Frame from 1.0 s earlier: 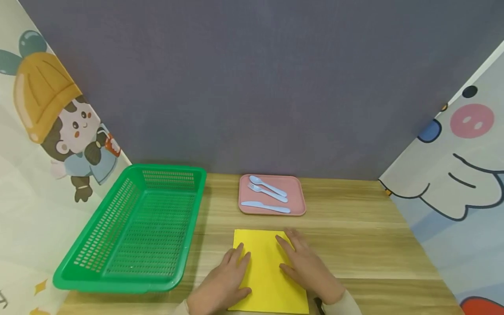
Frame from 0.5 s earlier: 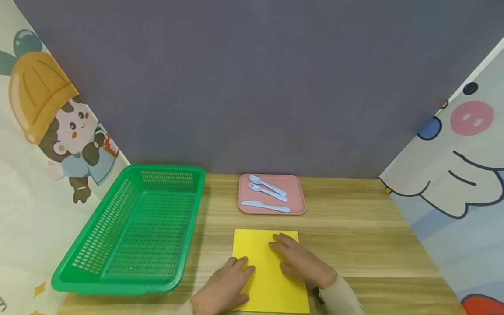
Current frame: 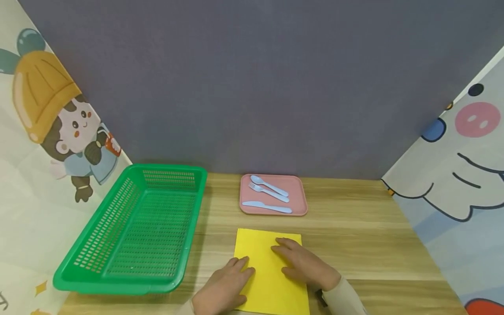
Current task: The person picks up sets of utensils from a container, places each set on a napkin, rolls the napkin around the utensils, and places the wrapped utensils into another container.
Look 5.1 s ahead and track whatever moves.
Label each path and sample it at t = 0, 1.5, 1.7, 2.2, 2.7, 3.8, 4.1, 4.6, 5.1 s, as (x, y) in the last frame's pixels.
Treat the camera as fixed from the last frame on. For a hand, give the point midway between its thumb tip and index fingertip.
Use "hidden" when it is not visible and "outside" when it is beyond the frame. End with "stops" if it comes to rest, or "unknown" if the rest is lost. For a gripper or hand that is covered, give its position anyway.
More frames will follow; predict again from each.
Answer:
left hand: (251, 290) (254, 285) (255, 285) (256, 279) (259, 275) (259, 276) (259, 277) (256, 247) (254, 231)
right hand: (280, 260) (282, 264) (283, 265) (285, 271) (285, 276) (285, 275) (286, 272) (286, 248) (285, 226)

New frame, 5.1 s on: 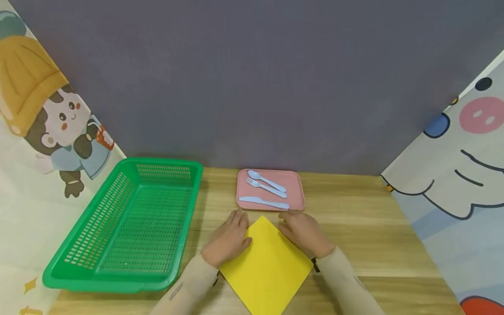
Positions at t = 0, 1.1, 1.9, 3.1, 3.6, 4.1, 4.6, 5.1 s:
light blue plastic knife: (264, 202) (262, 202) (267, 200) (274, 226) (266, 235) (263, 241) stops
left hand: (250, 228) (244, 210) (244, 223) (247, 285) stops
right hand: (282, 223) (270, 206) (276, 205) (285, 235) (271, 244) (265, 245) stops

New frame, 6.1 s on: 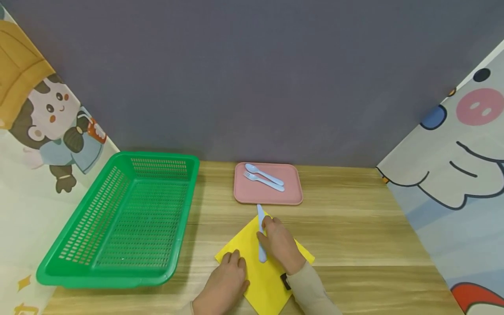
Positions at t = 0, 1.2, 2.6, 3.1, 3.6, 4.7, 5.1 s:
light blue plastic fork: (264, 182) (264, 181) (272, 184) (278, 201) (277, 218) (270, 231) (269, 231)
left hand: (246, 277) (245, 201) (246, 212) (252, 240) (252, 258) (251, 266) (251, 266)
right hand: (263, 233) (272, 185) (281, 192) (287, 212) (283, 229) (272, 238) (272, 238)

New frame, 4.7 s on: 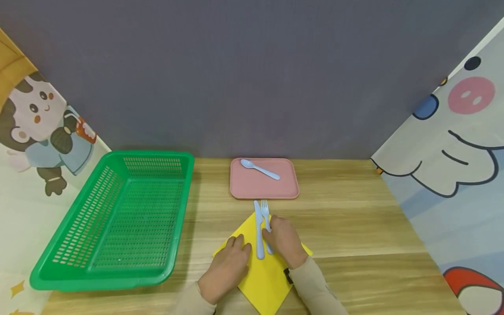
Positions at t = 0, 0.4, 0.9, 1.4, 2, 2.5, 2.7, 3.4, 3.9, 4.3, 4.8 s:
left hand: (250, 261) (249, 261) (249, 261) (249, 261) (249, 261) (247, 240) (245, 220) (252, 207) stops
right hand: (270, 233) (269, 233) (270, 231) (270, 232) (271, 233) (274, 225) (277, 214) (274, 173) (269, 175) stops

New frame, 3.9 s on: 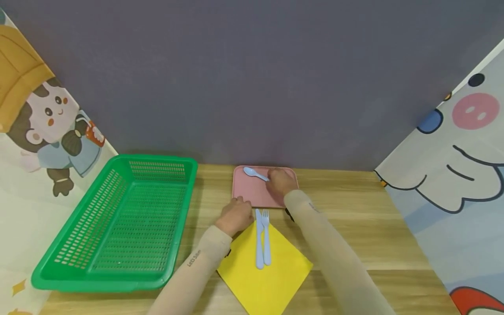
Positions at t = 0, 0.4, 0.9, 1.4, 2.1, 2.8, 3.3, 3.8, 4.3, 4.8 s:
light blue plastic spoon: (262, 177) (262, 177) (264, 176) (274, 183) (279, 217) (277, 236) (275, 235) (275, 235) (274, 230) (274, 230)
left hand: (250, 218) (249, 218) (251, 216) (253, 234) (249, 265) (247, 268) (246, 268) (246, 271) (239, 285) (238, 285)
right hand: (271, 183) (269, 183) (271, 182) (285, 191) (285, 230) (280, 246) (277, 245) (279, 245) (285, 260) (291, 285)

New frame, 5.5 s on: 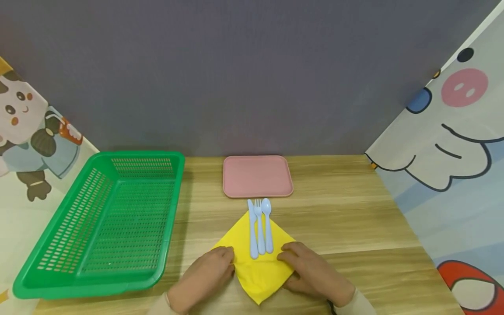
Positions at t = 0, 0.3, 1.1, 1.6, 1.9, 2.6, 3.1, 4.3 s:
yellow napkin: (257, 257) (258, 253) (258, 248) (257, 238) stops
left hand: (233, 268) (233, 264) (231, 261) (229, 250) (225, 250) (240, 247) (254, 250) (238, 250)
right hand: (284, 273) (284, 265) (285, 254) (288, 247) (287, 246) (282, 238) (263, 248) (277, 251)

